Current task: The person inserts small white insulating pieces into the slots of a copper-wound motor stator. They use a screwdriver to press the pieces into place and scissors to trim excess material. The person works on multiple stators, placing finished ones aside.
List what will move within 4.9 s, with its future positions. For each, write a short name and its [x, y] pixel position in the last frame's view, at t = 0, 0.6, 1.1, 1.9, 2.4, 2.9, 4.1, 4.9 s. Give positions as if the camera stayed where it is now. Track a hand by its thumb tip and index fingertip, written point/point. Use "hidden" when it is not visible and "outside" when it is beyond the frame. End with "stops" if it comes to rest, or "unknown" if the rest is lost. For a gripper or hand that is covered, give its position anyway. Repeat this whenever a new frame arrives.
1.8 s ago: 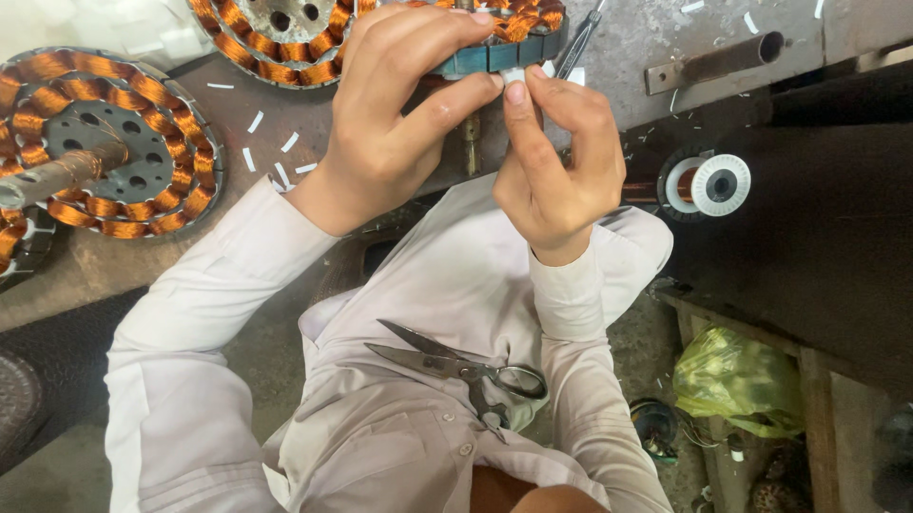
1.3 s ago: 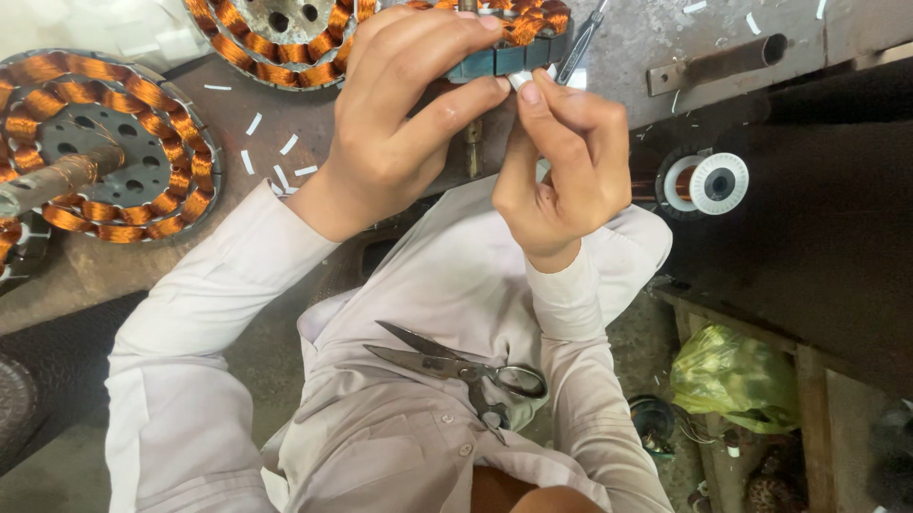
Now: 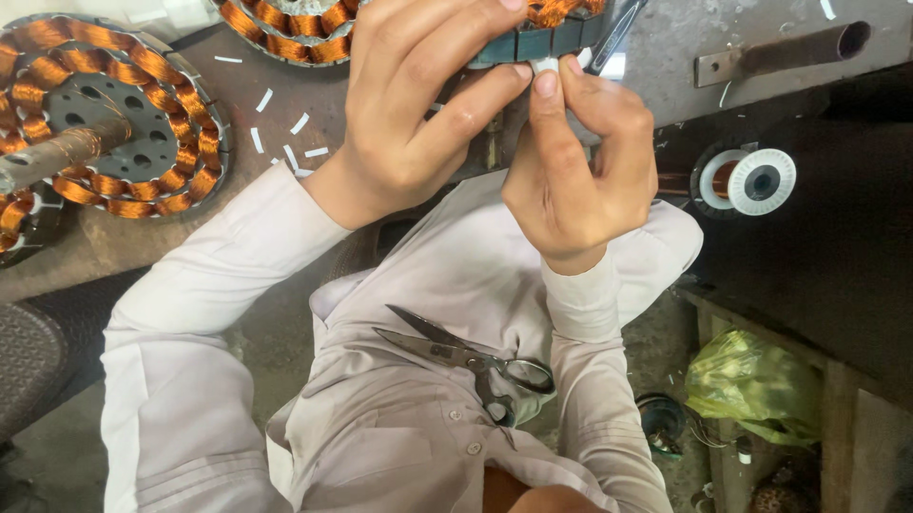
copper-wound stator with teal rim: [535, 24] [547, 25] [515, 27] [501, 30] [489, 11] [456, 6] [449, 53] [528, 26]
black-handled screwdriver: [622, 24] [622, 24] [622, 24] [622, 24] [622, 24] [622, 24] [622, 24] [765, 68]
small white insulating piece: [544, 66] [552, 71] [545, 61] [525, 72] [508, 65] [485, 53] hidden hidden
left hand: [501, 93]/[514, 64] [506, 98]/[520, 66] [491, 83]/[476, 56] [528, 107]/[494, 5] [517, 88]/outside [494, 100]/[444, 25] [469, 95]/[463, 34] [550, 72]/outside
right hand: [551, 93]/[546, 71] [551, 87]/[550, 69] [563, 85]/[550, 64] [547, 96]/[557, 50] [480, 91]/outside [460, 118]/outside [604, 64]/[591, 27] [769, 44]/[808, 33]

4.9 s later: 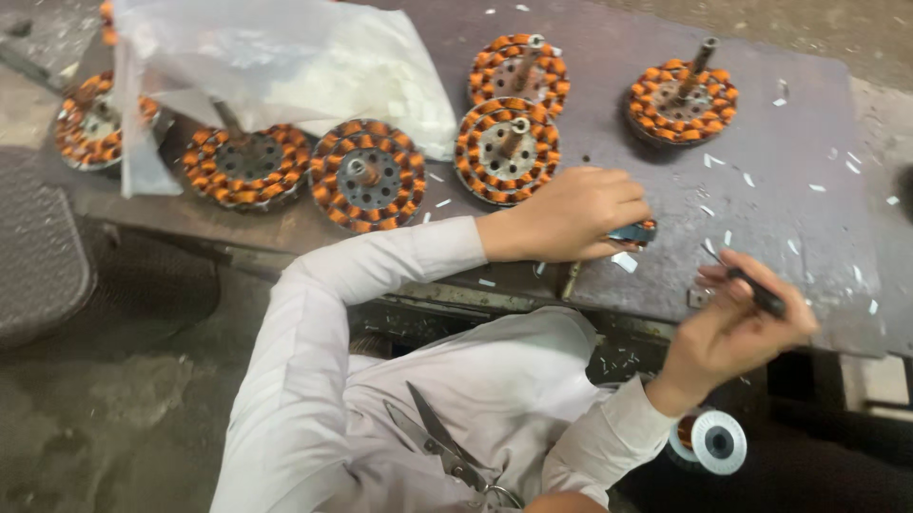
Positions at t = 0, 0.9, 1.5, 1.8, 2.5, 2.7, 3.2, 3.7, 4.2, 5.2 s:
black-handled screwdriver: [745, 281] [699, 315] [687, 295] [687, 296] [732, 316] [723, 316] [713, 304] [701, 302] [737, 323] [702, 268]
left hand: [633, 256]/[642, 221] [641, 247]/[655, 216] [639, 252]/[649, 219] [644, 251]/[649, 218] [641, 241]/[645, 212] [640, 246]/[637, 215] [632, 242]/[638, 214] [622, 239]/[639, 216] [618, 241]/[633, 213] [632, 250]/[634, 222]
right hand: [746, 278]/[762, 285] [747, 336]/[771, 332] [723, 296]/[748, 314] [724, 290]/[736, 313] [794, 318]/[788, 330] [787, 325]/[777, 337] [767, 315]/[762, 327] [726, 312]/[737, 326] [763, 341]/[763, 351] [641, 273]/[663, 264]

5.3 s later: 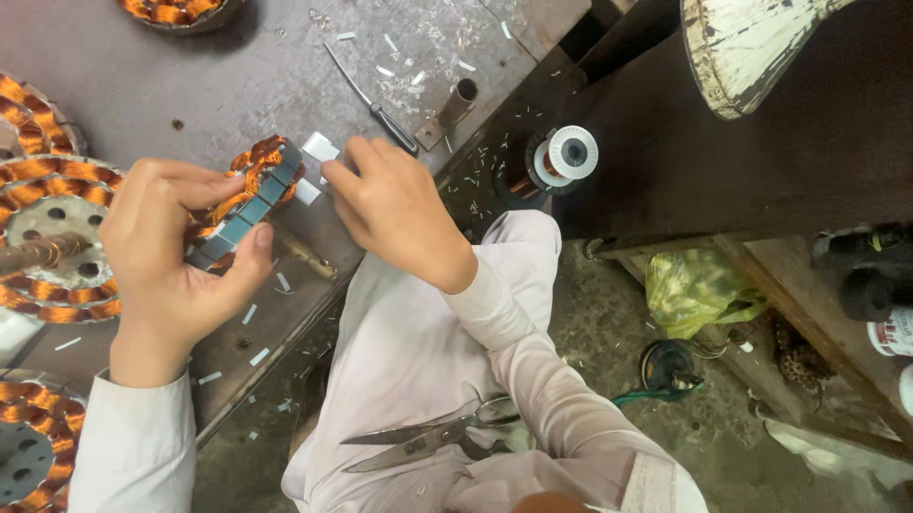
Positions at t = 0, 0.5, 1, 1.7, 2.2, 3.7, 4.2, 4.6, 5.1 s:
copper-wound stator with teal rim: [245, 201] [246, 208] [245, 195] [245, 195] [248, 192] [246, 183] stops
small white insulating piece: hidden hidden [296, 177] [295, 198] [290, 201] [278, 203] [263, 181] [264, 180] [275, 202]
left hand: [267, 220]/[222, 202] [267, 228]/[223, 208] [265, 224]/[231, 189] [269, 227]/[228, 192] [262, 230]/[229, 196] [292, 209]/[228, 178] [288, 200]/[229, 171] [294, 197]/[232, 170] [297, 210]/[239, 170]
right hand: [339, 197]/[330, 173] [360, 184]/[339, 163] [308, 176]/[311, 169] [345, 202]/[312, 199] [323, 211]/[300, 210] [274, 231]/[261, 150] [272, 225]/[261, 148] [271, 217]/[265, 144] [278, 241]/[257, 145]

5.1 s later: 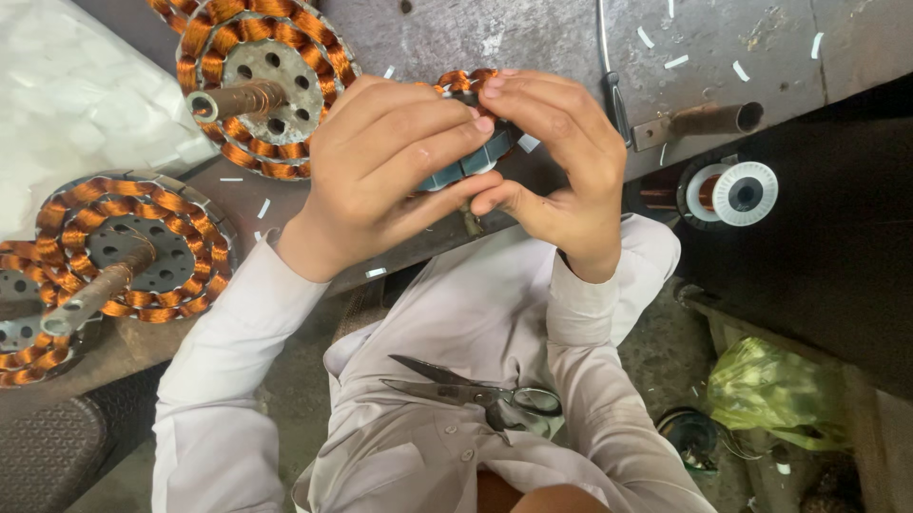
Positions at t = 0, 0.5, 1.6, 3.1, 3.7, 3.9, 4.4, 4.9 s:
copper-wound stator with teal rim: [466, 128] [466, 140] [450, 161] [453, 153] stops
left hand: [498, 185]/[479, 127] [496, 178]/[474, 133] [455, 175]/[444, 155] [460, 172]/[441, 146] stops
right hand: [459, 204]/[492, 96] [452, 201]/[490, 94] [484, 172]/[491, 180] [497, 163]/[491, 183] [497, 166]/[490, 175] [498, 169]/[492, 180] [507, 168]/[488, 167] [499, 170]/[497, 175]

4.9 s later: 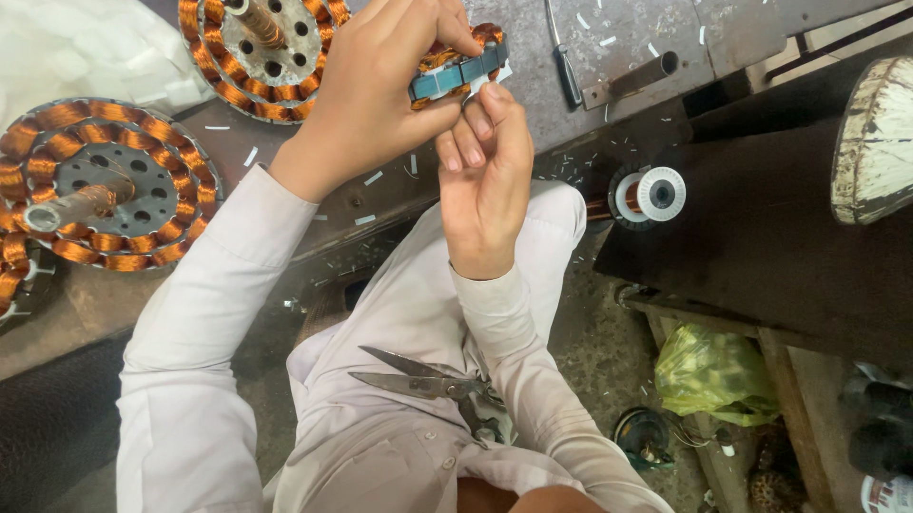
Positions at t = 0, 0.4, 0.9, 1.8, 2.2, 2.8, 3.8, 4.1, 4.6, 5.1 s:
copper-wound stator with teal rim: [456, 67] [457, 70] [456, 69] [457, 65] [511, 184] [668, 401] [665, 394] [654, 380] [698, 333] [673, 272]
small white insulating piece: [479, 84] [497, 97] [475, 82] [475, 83] [525, 212] hidden hidden hidden [689, 399] [663, 305]
left hand: [459, 94]/[452, 54] [442, 95]/[451, 53] [446, 93]/[449, 53] [443, 87]/[444, 51] [502, 216]/[510, 159] [782, 450]/[811, 472] [658, 438]/[695, 450] [660, 428]/[693, 437] [683, 373]/[735, 325] [647, 311]/[719, 263]
right hand: [497, 93]/[494, 100] [524, 92]/[515, 96] [499, 86]/[489, 93] [503, 92]/[527, 54] [522, 216]/[541, 101] [689, 383]/[715, 368] [699, 385]/[716, 361] [668, 359]/[693, 338] [675, 331]/[680, 262] [681, 287]/[677, 216]

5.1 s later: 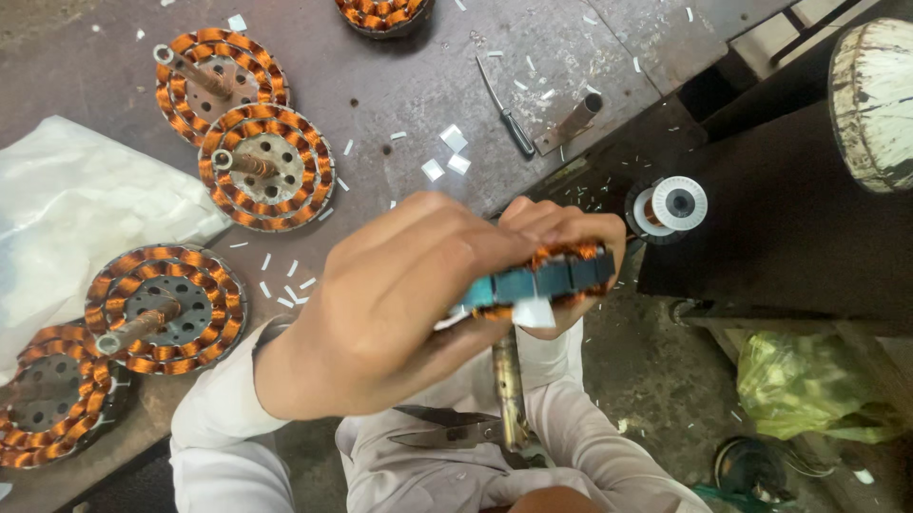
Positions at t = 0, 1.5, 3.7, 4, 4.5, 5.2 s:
copper-wound stator with teal rim: [535, 281] [548, 364] [362, 124] [345, 200] stops
large metal scissors: [471, 423] hidden [485, 426] [455, 413] [420, 397] [367, 374]
small white insulating piece: [532, 312] hidden hidden hidden hidden [259, 418]
left hand: [507, 319]/[516, 268] [561, 359]/[570, 356] [390, 210]/[377, 153] outside outside [269, 431]/[251, 406]
right hand: [557, 293]/[566, 229] [605, 387]/[575, 323] [509, 429]/[505, 412] [506, 432]/[504, 413] [461, 406]/[468, 397] [379, 390]/[395, 385]

